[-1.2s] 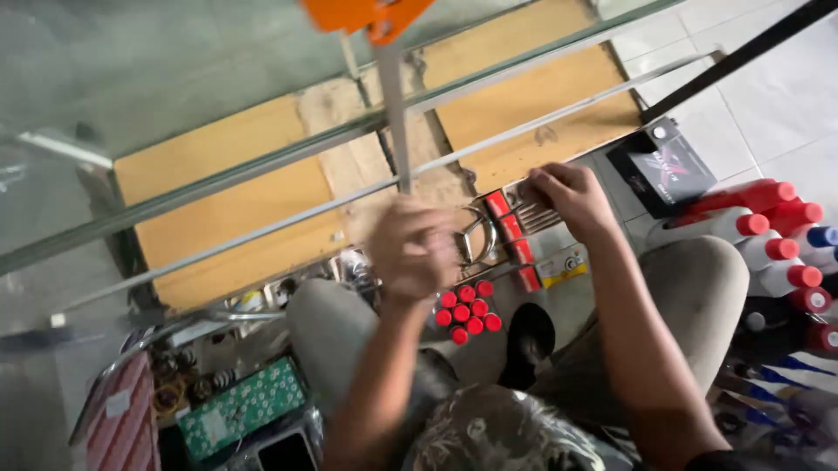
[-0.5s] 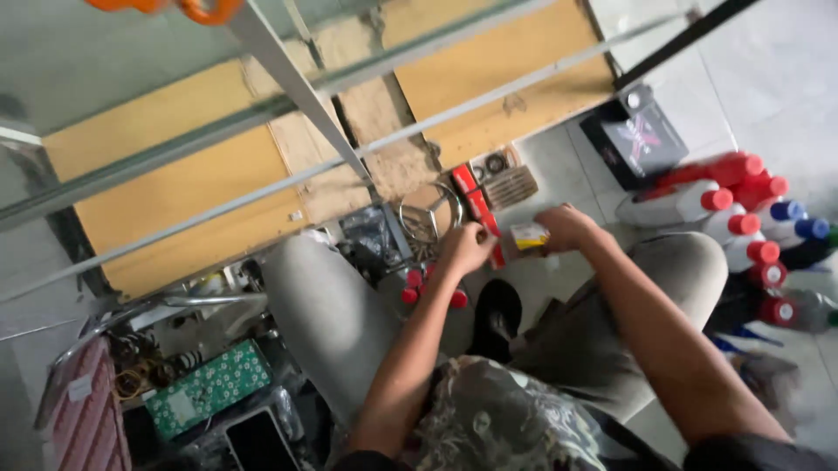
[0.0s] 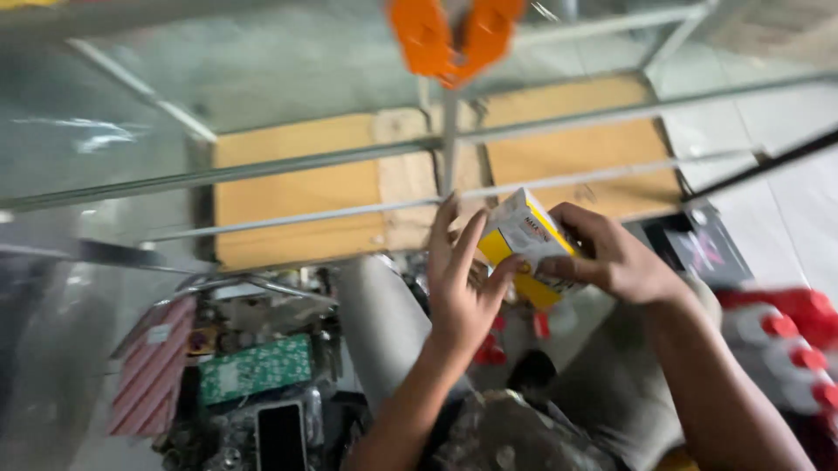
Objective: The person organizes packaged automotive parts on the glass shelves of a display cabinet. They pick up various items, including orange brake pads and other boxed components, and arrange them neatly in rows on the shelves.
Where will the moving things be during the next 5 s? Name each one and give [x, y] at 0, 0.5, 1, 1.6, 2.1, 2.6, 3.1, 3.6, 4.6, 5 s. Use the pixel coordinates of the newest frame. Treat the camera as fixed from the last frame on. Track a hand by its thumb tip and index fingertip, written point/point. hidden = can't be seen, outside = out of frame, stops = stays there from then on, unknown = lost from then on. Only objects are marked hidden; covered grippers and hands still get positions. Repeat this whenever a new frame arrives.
yellow and white parts box: [526, 245] [151, 199] [148, 25] outside outside outside outside outside stops
left hand: [525, 274]/[495, 220] [286, 194]/[180, 152] [183, 37]/[140, 4] outside outside outside outside [238, 7]/outside [404, 241]/[400, 228] [519, 310]/[519, 301]
right hand: [546, 271]/[537, 239] [289, 146]/[309, 144] [210, 25]/[235, 4] outside outside outside outside outside [396, 235]/[375, 213] [552, 314]/[562, 315]

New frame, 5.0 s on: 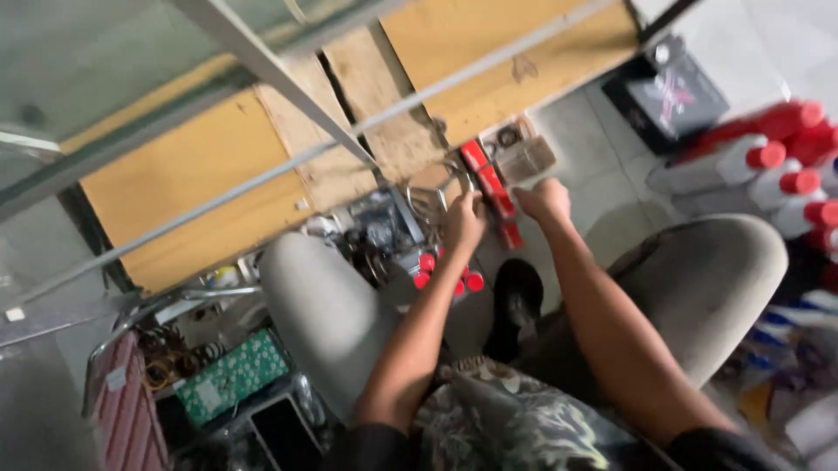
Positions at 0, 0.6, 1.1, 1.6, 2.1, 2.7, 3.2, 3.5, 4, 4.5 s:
small red and grey box: [511, 235] [507, 216] [511, 218] [539, 208] [314, 458] outside outside outside outside outside
small red and grey box: [503, 207] [499, 190] [498, 197] [481, 199] [234, 366] [184, 273] [149, 307] outside outside outside
left hand: [481, 196]/[478, 186] [495, 203]/[501, 189] [497, 210]/[503, 201] [478, 188]/[484, 157] [300, 309]/[303, 258] [229, 240]/[223, 217] [214, 273]/[210, 230] outside outside outside
right hand: [518, 186]/[529, 184] [490, 230]/[502, 227] [504, 234]/[517, 223] [544, 188]/[522, 150] [452, 246]/[375, 214] outside outside outside outside outside

